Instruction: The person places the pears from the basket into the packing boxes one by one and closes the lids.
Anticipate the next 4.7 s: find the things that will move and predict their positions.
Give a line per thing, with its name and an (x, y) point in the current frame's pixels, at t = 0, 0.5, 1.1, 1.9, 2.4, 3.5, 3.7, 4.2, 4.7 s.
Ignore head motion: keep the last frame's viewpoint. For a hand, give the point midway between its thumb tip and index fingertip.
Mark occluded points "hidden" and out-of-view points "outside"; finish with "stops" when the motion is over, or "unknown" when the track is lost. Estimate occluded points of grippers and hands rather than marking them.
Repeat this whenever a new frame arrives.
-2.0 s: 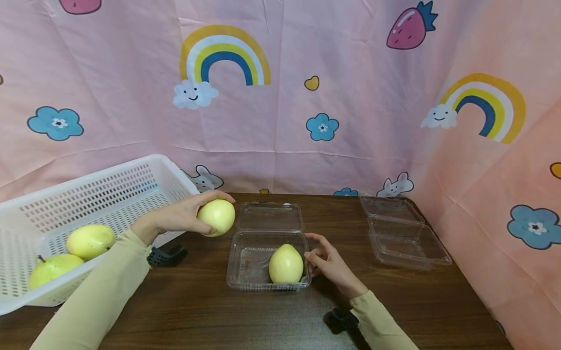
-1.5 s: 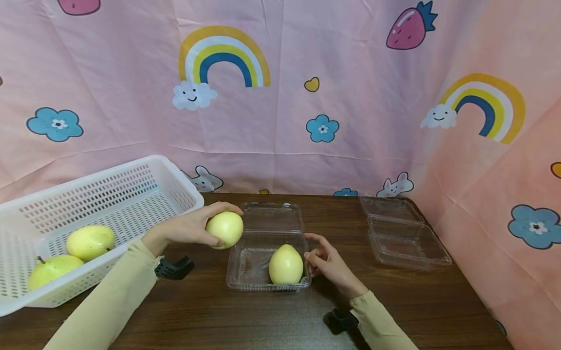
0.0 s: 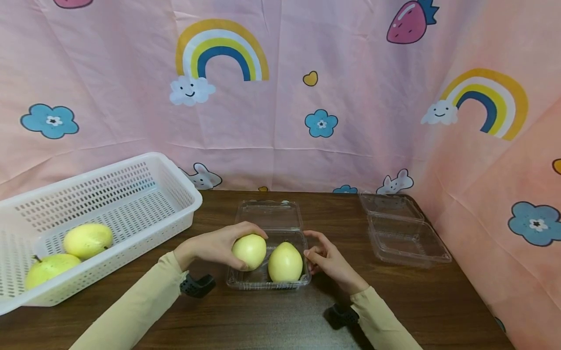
yellow pear: (250, 252) (254, 262) (254, 265) stops
left hand: (249, 253) (254, 264) (253, 266) (255, 264) (252, 254) (224, 227) stops

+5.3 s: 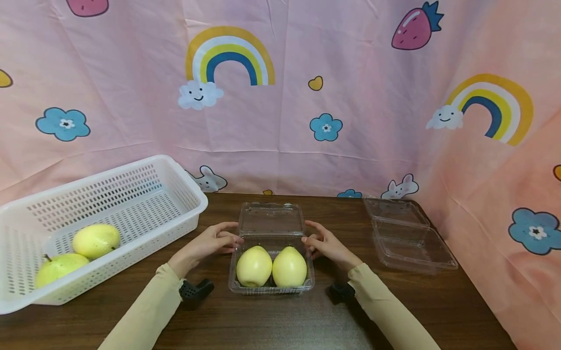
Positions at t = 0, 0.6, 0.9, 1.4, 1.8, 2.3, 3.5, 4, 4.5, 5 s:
left hand: (229, 231) (229, 229) (230, 228) (230, 226) (228, 226) (227, 228) (222, 233) (220, 240) (220, 243) (219, 247)
right hand: (295, 230) (295, 230) (297, 229) (299, 227) (300, 227) (301, 227) (303, 235) (305, 241) (306, 244) (306, 248)

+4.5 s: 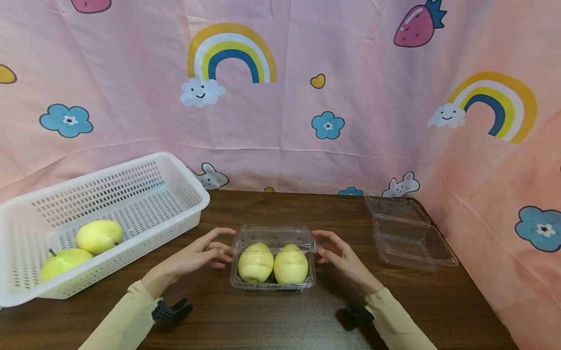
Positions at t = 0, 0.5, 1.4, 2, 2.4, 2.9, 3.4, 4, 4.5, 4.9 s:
yellow pear: (256, 263) (256, 263) (256, 263) (256, 263) (257, 261) (258, 256) (258, 255) (259, 250) (261, 246) (261, 244)
yellow pear: (291, 264) (291, 264) (291, 264) (291, 264) (291, 262) (292, 257) (292, 256) (293, 251) (293, 248) (294, 245)
clear plastic clamshell box: (273, 258) (273, 258) (274, 258) (273, 259) (274, 257) (275, 252) (275, 251) (276, 248) (276, 244) (277, 241)
left hand: (221, 240) (221, 244) (223, 251) (227, 258) (232, 258) (232, 253) (234, 251) (235, 245) (236, 241) (237, 240)
right hand: (307, 242) (307, 245) (305, 251) (301, 259) (301, 256) (302, 252) (301, 252) (302, 247) (302, 244) (302, 242)

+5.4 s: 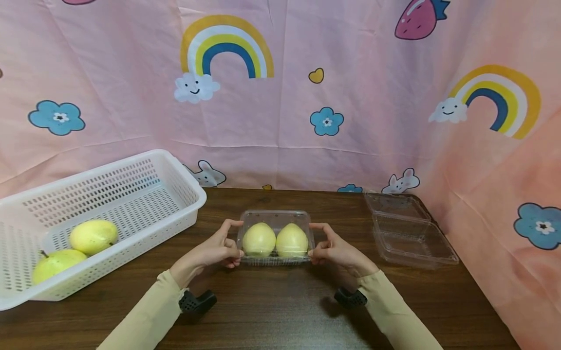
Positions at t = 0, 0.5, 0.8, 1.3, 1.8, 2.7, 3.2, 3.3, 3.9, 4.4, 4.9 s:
yellow pear: (259, 240) (259, 239) (259, 239) (259, 239) (261, 238) (262, 228) (262, 219) (262, 217) (260, 206) (261, 200) (259, 198)
yellow pear: (292, 241) (291, 240) (291, 240) (291, 240) (289, 239) (287, 230) (284, 221) (284, 219) (282, 207) (282, 201) (284, 200)
clear plastic clamshell box: (275, 237) (276, 236) (275, 236) (274, 236) (275, 235) (274, 226) (274, 217) (273, 215) (271, 204) (272, 197) (271, 195)
left hand: (235, 237) (234, 237) (233, 240) (246, 240) (256, 238) (257, 226) (255, 216) (255, 214) (254, 200) unknown
right hand: (300, 238) (300, 240) (299, 242) (287, 242) (278, 237) unknown

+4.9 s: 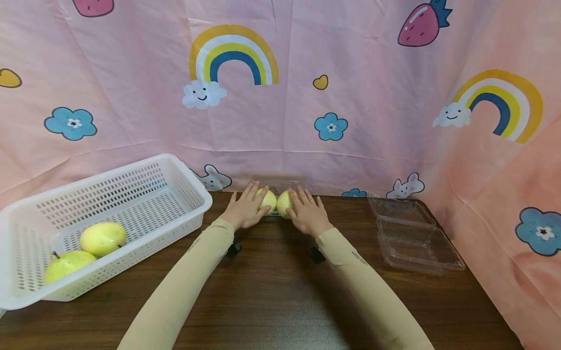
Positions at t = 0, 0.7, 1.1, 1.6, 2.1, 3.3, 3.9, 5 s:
right hand: (279, 199) (285, 230) (295, 245) (311, 253) (324, 255) (355, 245) (379, 241) (417, 241)

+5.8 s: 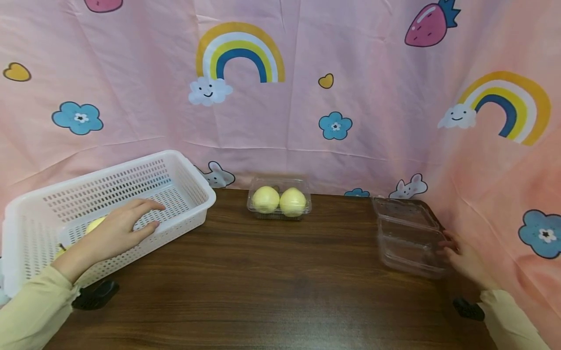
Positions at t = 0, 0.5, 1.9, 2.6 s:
clear plastic clamshell box: (411, 237) (406, 238) (393, 247) (382, 256)
left hand: (154, 216) (159, 216) (120, 216) (102, 220)
right hand: (434, 240) (428, 242) (415, 254) (406, 262)

